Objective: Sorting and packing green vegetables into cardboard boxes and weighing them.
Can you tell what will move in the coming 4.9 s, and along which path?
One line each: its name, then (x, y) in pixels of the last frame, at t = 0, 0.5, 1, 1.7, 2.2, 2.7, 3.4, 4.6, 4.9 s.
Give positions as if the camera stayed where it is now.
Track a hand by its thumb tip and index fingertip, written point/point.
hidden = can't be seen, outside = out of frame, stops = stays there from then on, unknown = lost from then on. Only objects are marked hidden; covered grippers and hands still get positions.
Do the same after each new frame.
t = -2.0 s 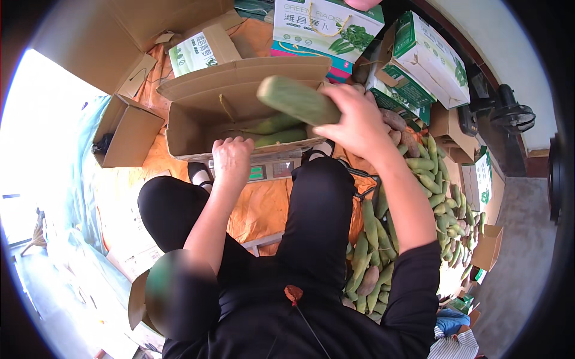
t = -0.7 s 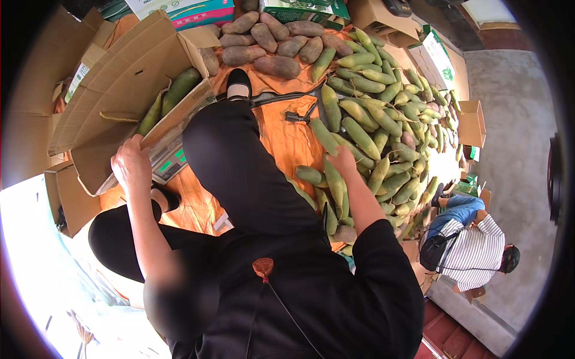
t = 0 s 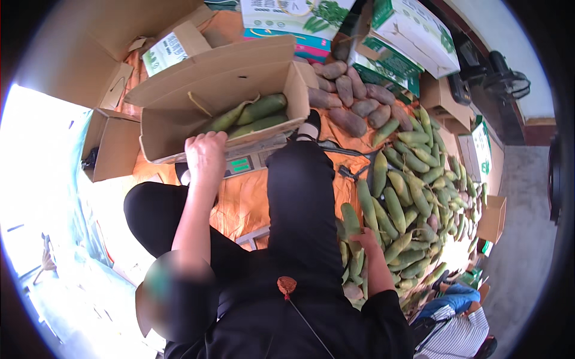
plump green radish with a thin root: (351, 224) (332, 100) (215, 119) stops
yellowish green radish: hidden hidden hidden hidden hidden hidden (359, 216) (234, 136) (234, 136)
left hand: (222, 147)/(223, 143) (224, 149)/(227, 146) (229, 147)/(230, 147) (219, 145)/(220, 141) (218, 147)/(219, 140) (222, 148)/(222, 144) (211, 162)/(211, 150) (215, 157)/(213, 141) (214, 149)/(213, 133)
right hand: (352, 237)/(358, 229) (353, 136)/(356, 99) (236, 118)/(228, 104) (328, 137)/(327, 127) (331, 211)/(332, 207) (334, 222)/(341, 204) (348, 219)/(356, 206) (330, 109)/(330, 95) (350, 188)/(352, 184)

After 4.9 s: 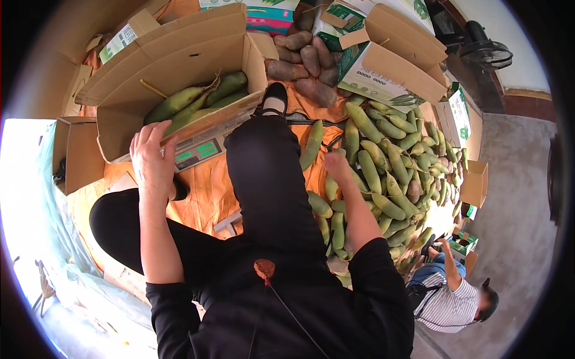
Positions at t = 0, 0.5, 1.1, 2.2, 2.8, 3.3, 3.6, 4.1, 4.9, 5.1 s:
green and white radish gift box: hidden hidden hidden (391, 112) (391, 112) (391, 112) (395, 107) (387, 102) (400, 157) (392, 203)
curved green radish: hidden hidden (330, 158) (209, 98) stops
left hand: (170, 139)/(167, 122) (168, 141)/(161, 127) (176, 141)/(172, 129) (162, 145)/(158, 135) (163, 142)/(160, 132) (164, 141)/(162, 130) (169, 137)/(168, 126) (177, 135)/(176, 122) (187, 133)/(183, 122) (193, 132)/(190, 120)
right hand: (322, 161)/(324, 156) (310, 156)/(317, 153) (309, 149)/(316, 143) (270, 70)/(276, 47) (302, 184)/(306, 173) (337, 173)/(338, 169) (370, 162)/(369, 161) (329, 80)/(331, 71) (385, 116)/(386, 112) (404, 126)/(403, 124)

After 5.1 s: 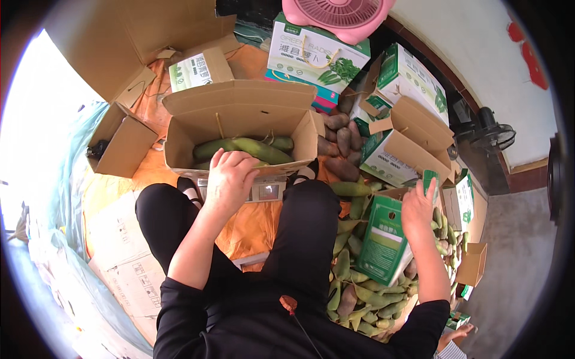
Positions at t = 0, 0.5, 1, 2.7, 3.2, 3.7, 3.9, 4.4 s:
green and white radish gift box: (395, 233) (407, 244) (457, 207) (163, 33) (196, 64) (204, 64) (200, 68) (221, 53)
left hand: (254, 172)/(255, 162) (253, 171)/(255, 162) (263, 173)/(266, 167) (120, 77)/(128, 71) (163, 108)/(157, 103) (176, 114)/(171, 109) (168, 119)/(164, 113) (129, 133)/(127, 126)
right hand: (410, 202)/(410, 201) (410, 234)/(411, 227) (453, 251)/(469, 249) (209, 32)/(212, 24) (242, 90)/(241, 77) (239, 95)/(238, 78) (233, 92)/(229, 78) (316, 66)/(317, 56)

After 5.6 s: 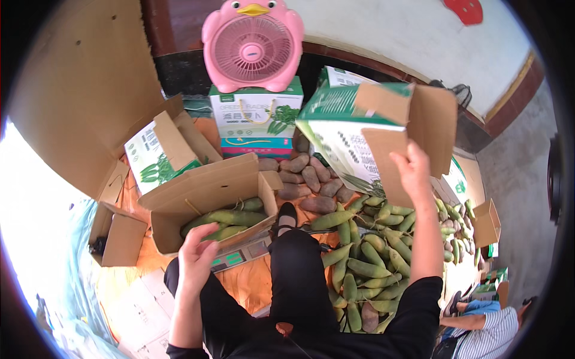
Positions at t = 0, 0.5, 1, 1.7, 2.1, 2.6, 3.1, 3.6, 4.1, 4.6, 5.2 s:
white and green radish box with brown flaps: (373, 136) (195, 87) (105, 128) (137, 138) (149, 146) (158, 158) stops
left hand: (215, 246)/(214, 227) (161, 205)/(188, 187) (113, 211)/(119, 193) (121, 202)/(136, 197) (134, 199)/(144, 197) (128, 217)/(132, 212) (137, 208)/(139, 195) (167, 204)/(167, 194) (163, 206)/(163, 198) (171, 209)/(169, 199) (177, 210)/(174, 198)
right hand: (392, 156)/(396, 146) outside (147, 107)/(156, 88) (158, 116)/(166, 102) (170, 127)/(176, 114) (200, 130)/(201, 120) (331, 223)/(331, 219) (329, 288)/(330, 286) (363, 287)/(368, 287) (347, 288)/(359, 283) (363, 275)/(368, 264)

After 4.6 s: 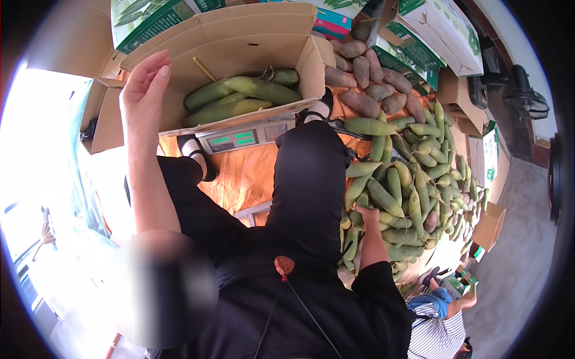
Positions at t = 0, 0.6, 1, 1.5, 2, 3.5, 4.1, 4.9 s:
thick tapered green radish: (385, 197) (377, 194) (325, 78) (217, 90) (217, 90) (222, 96) (214, 98) (214, 98)
left hand: (163, 69)/(163, 55) (169, 69)/(169, 52) (167, 70)/(165, 54) (155, 69)/(155, 53) (160, 65)/(162, 50) (210, 76)/(221, 58) (175, 71)/(183, 52) (164, 66)/(173, 48)
right hand: (355, 206)/(366, 206) (382, 207)/(390, 195) (344, 103)/(350, 68) (236, 71)/(241, 43) (375, 168)/(377, 167) (347, 200)/(347, 198) (372, 196)/(378, 188) (380, 203)/(390, 189)

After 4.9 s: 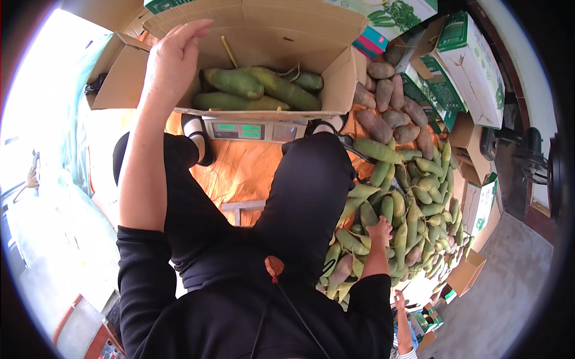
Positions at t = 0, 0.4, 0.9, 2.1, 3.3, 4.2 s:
open cardboard packing box: (265, 65) (265, 65) (260, 65) (126, 210) (157, 244) hidden
left hand: (194, 34)/(208, 17) (183, 16)/outside (180, 76)/(171, 82) (116, 241)/(118, 244) (84, 224)/(79, 220) (268, 98)/(276, 84)
right hand: (369, 229)/(383, 217) (382, 155)/(386, 149) (345, 76)/(364, 82) (147, 158)/(153, 151) (217, 75)/(224, 77) (385, 61)/(386, 62)

